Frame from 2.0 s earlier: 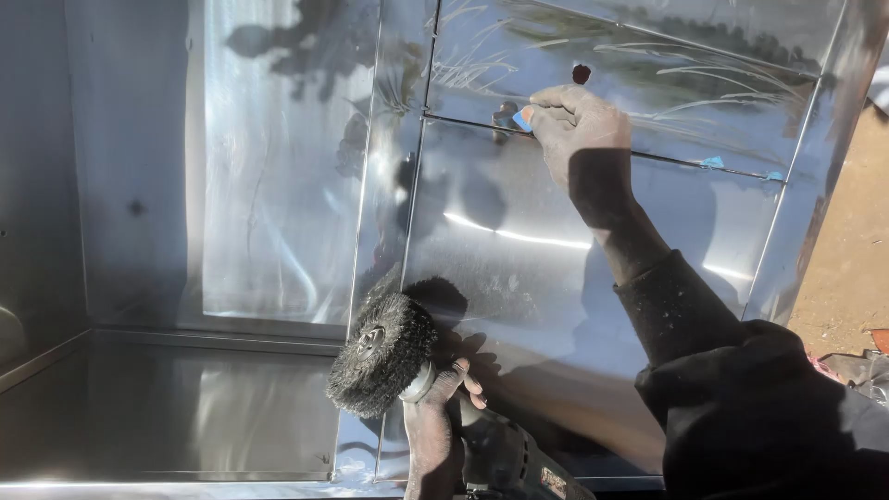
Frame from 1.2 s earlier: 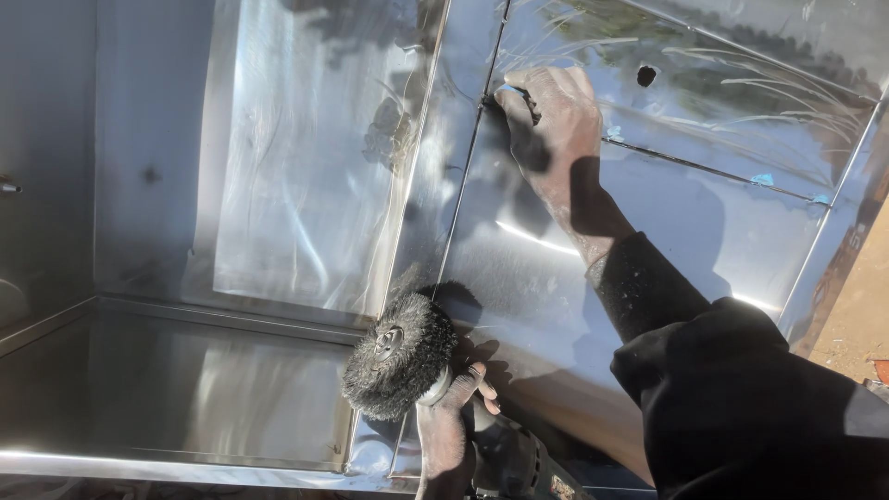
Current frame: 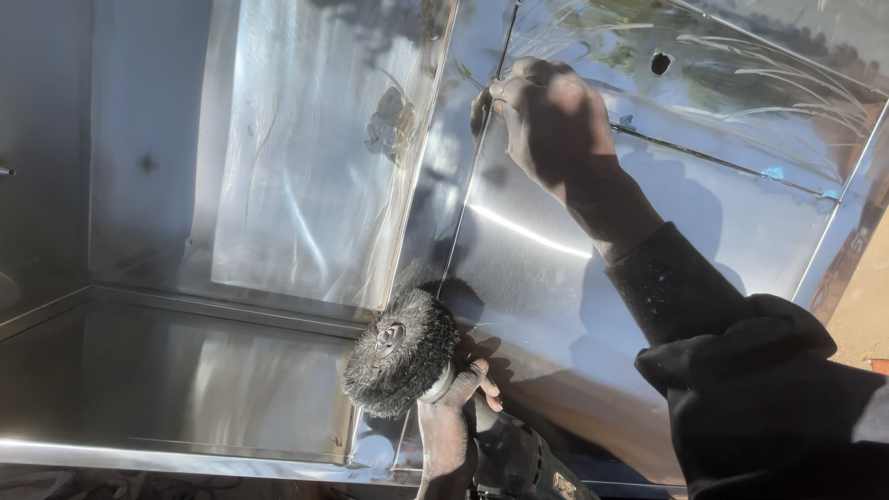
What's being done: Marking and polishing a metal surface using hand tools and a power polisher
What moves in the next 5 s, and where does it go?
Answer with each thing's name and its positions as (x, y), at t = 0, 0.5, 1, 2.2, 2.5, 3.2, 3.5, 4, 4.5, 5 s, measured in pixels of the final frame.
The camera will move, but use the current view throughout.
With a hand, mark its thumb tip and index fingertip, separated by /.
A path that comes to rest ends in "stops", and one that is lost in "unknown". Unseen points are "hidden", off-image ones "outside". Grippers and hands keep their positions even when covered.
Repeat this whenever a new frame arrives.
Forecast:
green power polisher with buffing wheel: (496, 442) (495, 439) (498, 443) (529, 454) (559, 431) (813, 345) (804, 346) (703, 315) (785, 337) (644, 294)
left hand: (485, 367)/(486, 385) (480, 370)/(483, 376) (484, 371)/(489, 389) (508, 356)/(496, 346) (528, 304)/(526, 325) (843, 258)/(809, 247) (840, 264)/(811, 258) (730, 221)/(695, 202) (828, 260)/(791, 253) (674, 189)/(625, 191)
right hand: (488, 100)/(480, 120) (498, 71)/(504, 68) (482, 103)/(477, 96) (524, 386)/(508, 370) outside/(670, 482) outside outside outside outside outside

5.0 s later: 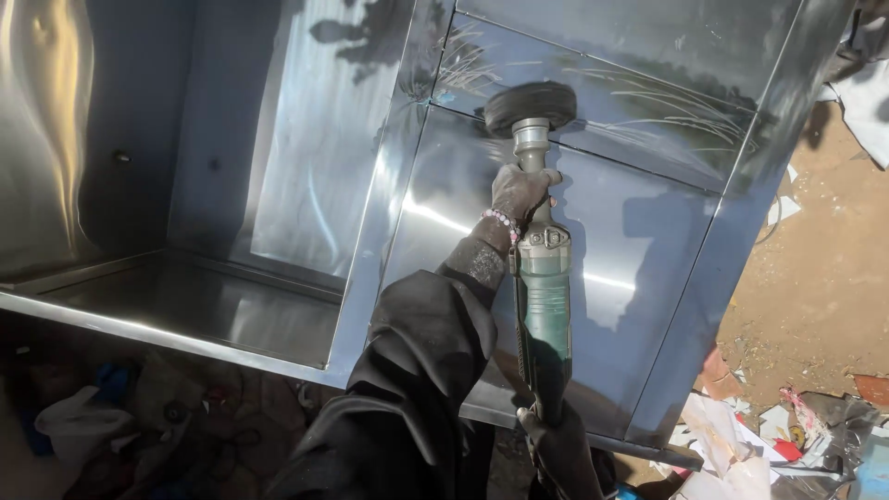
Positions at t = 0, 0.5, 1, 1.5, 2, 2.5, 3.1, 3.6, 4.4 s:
green power polisher with buffing wheel: (542, 253) (457, 224) (460, 217) (539, 253) (678, 309) (627, 285) (444, 214) (515, 235) (687, 292)
left hand: (561, 175)/(536, 179) (461, 148)/(450, 148) (465, 139)/(455, 137) (565, 177)/(543, 180) (724, 248)/(714, 221) (672, 218)/(657, 210) (456, 130)/(442, 134) (530, 159)/(500, 157) (722, 225)/(694, 224)
right hand: (519, 412)/(541, 422) (454, 390)/(470, 397) (452, 382)/(465, 390) (501, 407)/(514, 415) (601, 432)/(612, 459) (561, 424)/(572, 438) (460, 379)/(464, 370) (509, 399)/(514, 399) (623, 429)/(635, 444)

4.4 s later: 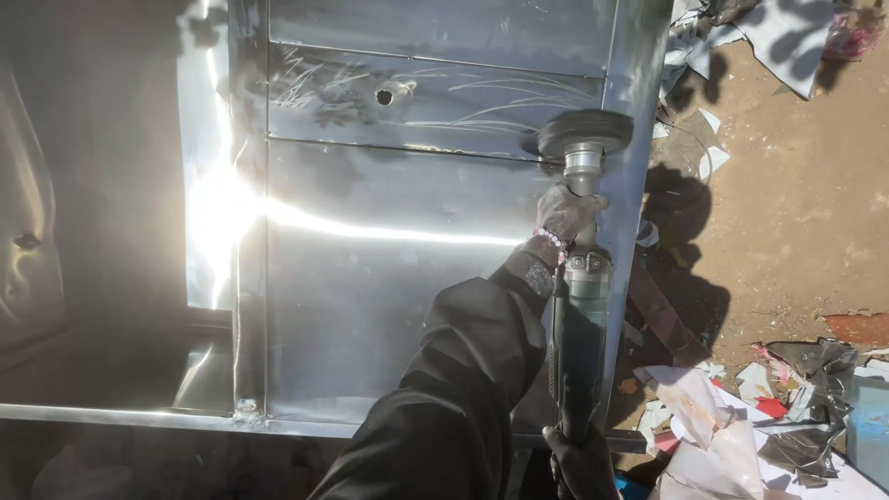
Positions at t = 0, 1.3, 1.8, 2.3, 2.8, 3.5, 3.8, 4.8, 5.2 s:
green power polisher with buffing wheel: (585, 275) (425, 252) (618, 271) (496, 256) (323, 222) (540, 253) (614, 264) (330, 223) (406, 209)
left hand: (606, 201)/(587, 204) (427, 175)/(407, 175) (616, 202)/(594, 197) (502, 176)/(488, 170) (308, 141)/(301, 127) (560, 175)/(544, 171) (629, 192)/(601, 178) (308, 138)/(307, 143) (398, 137)/(382, 116)
right hand: (544, 428)/(556, 442) (439, 413)/(441, 407) (560, 421)/(569, 443) (481, 412)/(491, 427) (362, 380)/(366, 357) (505, 405)/(516, 418) (552, 408)/(561, 429) (383, 372)/(389, 358) (427, 369)/(436, 368)

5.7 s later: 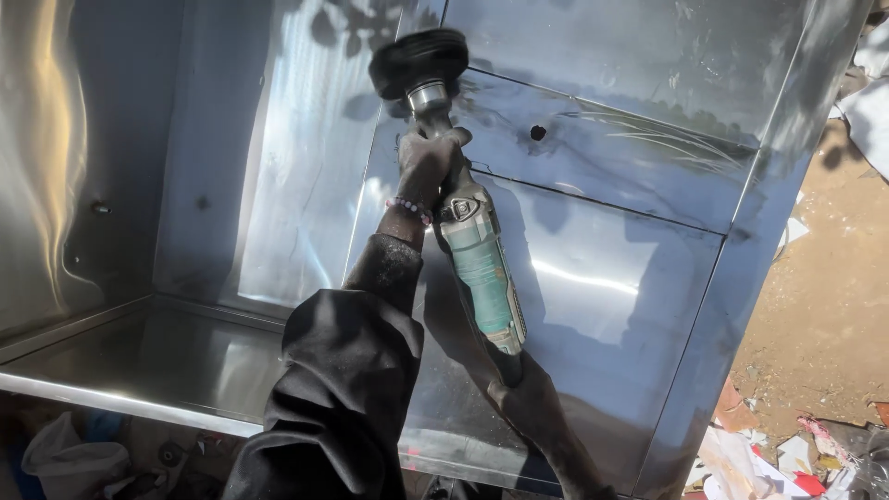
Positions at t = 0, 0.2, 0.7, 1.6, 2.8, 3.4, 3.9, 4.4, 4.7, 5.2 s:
green power polisher with buffing wheel: (465, 218) (482, 231) (675, 295) (684, 289) (679, 270) (466, 206) (545, 238) (744, 302) (681, 271) (453, 204)
left hand: (468, 136)/(456, 131) (493, 147)/(474, 138) (719, 224)/(696, 215) (726, 219)/(703, 207) (710, 192)/(691, 189) (474, 119)/(461, 123) (569, 155)/(549, 148) (778, 228)/(751, 211) (711, 183)/(694, 189) (459, 112)/(436, 107)
right hand: (498, 388)/(498, 369) (501, 398)/(500, 379) (603, 440)/(614, 455) (624, 443)/(635, 440) (610, 428)/(626, 448) (485, 382)/(487, 364) (534, 407)/(537, 399) (640, 433)/(654, 451) (605, 426)/(621, 439) (488, 371)/(491, 364)

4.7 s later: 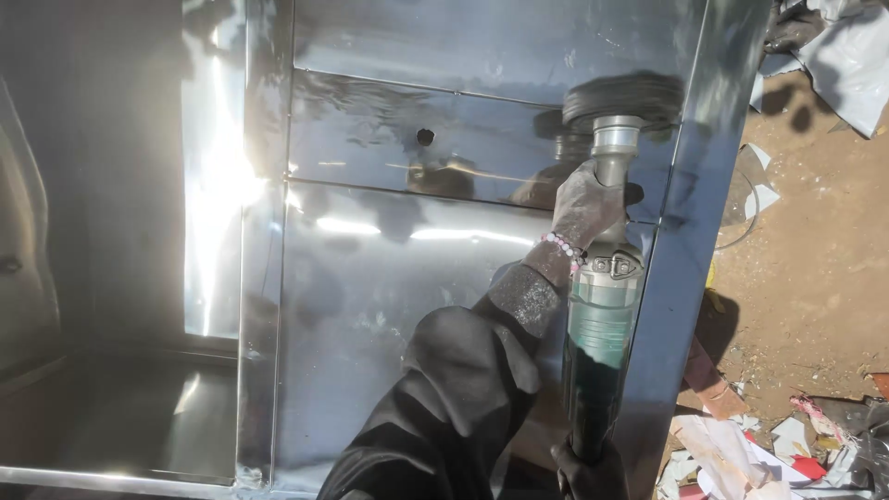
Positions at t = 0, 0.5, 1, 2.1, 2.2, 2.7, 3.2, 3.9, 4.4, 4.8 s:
green power polisher with buffing wheel: (608, 272) (343, 234) (520, 264) (422, 235) (411, 256) (410, 450) (414, 319) outside (385, 464) outside
left hand: (623, 175)/(612, 181) (328, 135)/(309, 131) (535, 175)/(515, 164) (367, 157)/(364, 154) (352, 178)/(344, 149) (318, 390)/(322, 386) (323, 272)/(339, 266) outside (295, 422)/(311, 411) outside
right hand: (551, 447)/(566, 461) (407, 409)/(413, 399) (516, 443)/(522, 436) (519, 406)/(533, 400) (517, 418)/(532, 409) outside/(585, 482) (572, 480)/(584, 479) outside outside outside

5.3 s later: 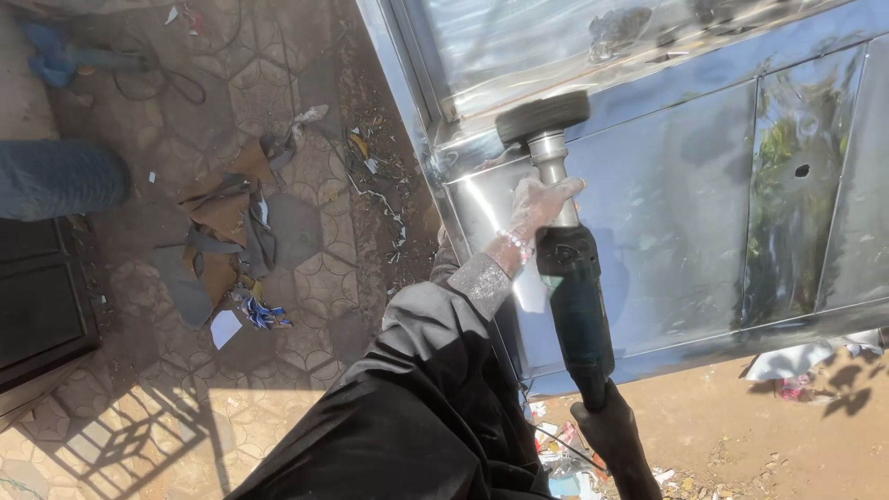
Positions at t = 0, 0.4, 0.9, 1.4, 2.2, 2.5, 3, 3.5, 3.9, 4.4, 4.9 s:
green power polisher with buffing wheel: (567, 257) (483, 269) (546, 267) (480, 295) (477, 287) (499, 281) (481, 262) (434, 289) (403, 316) (367, 290) (399, 334)
left hand: (583, 181)/(535, 175) (488, 202)/(469, 193) (556, 195)/(540, 188) (480, 224)/(448, 226) (475, 217)/(450, 221) (508, 214)/(480, 211) (489, 192)/(467, 188) (445, 235)/(421, 215) (446, 268)/(433, 244) (419, 261)/(417, 244) (445, 314)/(443, 296)
right hand: (582, 412)/(587, 404) (523, 410)/(530, 387) (569, 418)/(573, 401) (535, 414)/(549, 407) (526, 410)/(538, 403) (549, 420)/(548, 404) unknown

